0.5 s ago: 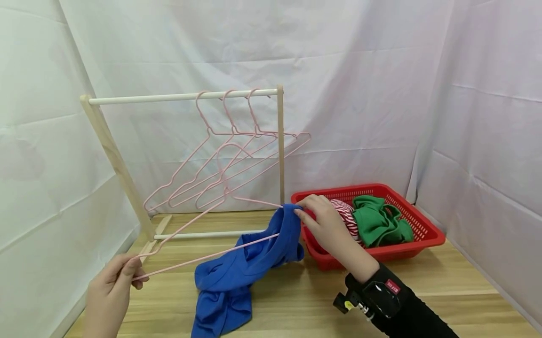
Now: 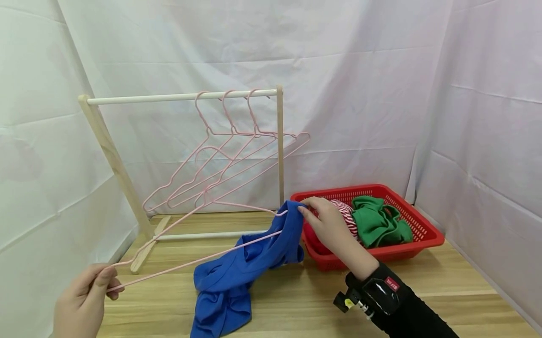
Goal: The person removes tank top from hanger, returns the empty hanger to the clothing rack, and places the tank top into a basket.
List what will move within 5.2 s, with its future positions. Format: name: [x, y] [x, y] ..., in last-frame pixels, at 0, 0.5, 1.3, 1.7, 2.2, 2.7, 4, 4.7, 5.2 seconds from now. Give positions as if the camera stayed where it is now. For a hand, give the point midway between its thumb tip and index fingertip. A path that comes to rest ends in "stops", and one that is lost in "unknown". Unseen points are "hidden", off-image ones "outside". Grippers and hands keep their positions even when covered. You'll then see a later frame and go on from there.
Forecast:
pink wire hanger: [202, 225] [183, 208] [173, 185] [130, 182] [94, 183] [133, 170] [180, 163] stops
blue tank top: [242, 268] [243, 269] [242, 280] stops
left hand: [113, 270] [96, 271] [91, 251] [59, 258] [33, 267] [81, 234] [123, 200] [119, 202] [145, 220]
right hand: [299, 209] [297, 207] [291, 228] [297, 238] [297, 240] [287, 228] [272, 224] [262, 230] [242, 255]

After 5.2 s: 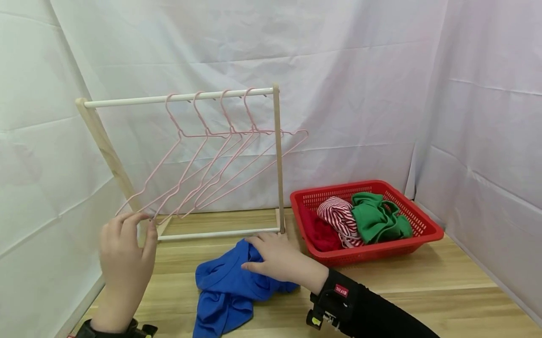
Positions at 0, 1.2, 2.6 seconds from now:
left hand: [145, 221] [198, 264] unknown
right hand: [243, 254] [242, 284] unknown

